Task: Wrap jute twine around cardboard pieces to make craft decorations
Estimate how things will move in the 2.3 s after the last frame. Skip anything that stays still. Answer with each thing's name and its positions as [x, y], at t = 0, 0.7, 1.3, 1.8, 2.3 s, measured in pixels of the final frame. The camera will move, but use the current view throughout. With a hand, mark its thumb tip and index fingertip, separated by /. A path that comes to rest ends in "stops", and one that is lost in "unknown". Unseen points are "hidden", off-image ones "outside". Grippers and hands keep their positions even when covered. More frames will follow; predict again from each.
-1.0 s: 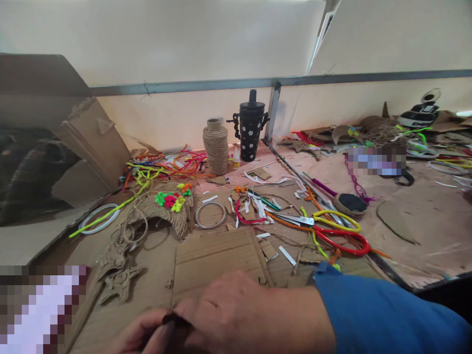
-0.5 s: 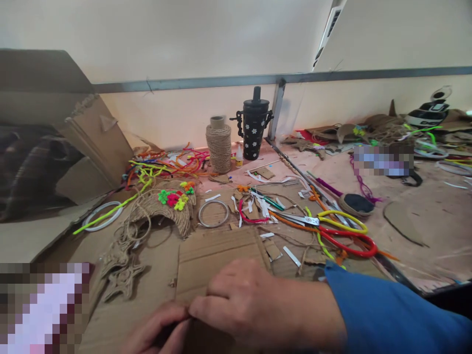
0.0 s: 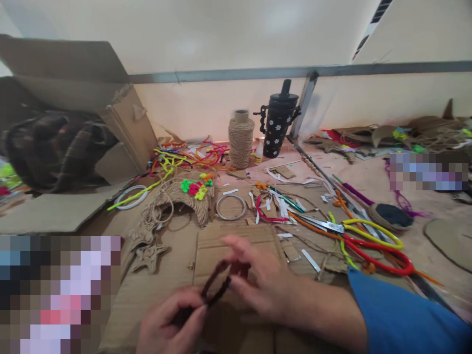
dark brown pipe cleaner: [216, 282] [227, 272] [224, 270] [228, 281] [221, 291]
left hand: [205, 305]/[204, 315] [216, 292]/[219, 281] [216, 295]/[221, 297] [216, 300]/[222, 306] [212, 300]/[216, 302]
right hand: [228, 277]/[214, 242] [220, 284]/[219, 289] [222, 284]/[217, 280] [218, 288]/[208, 295] [215, 297]/[209, 312]

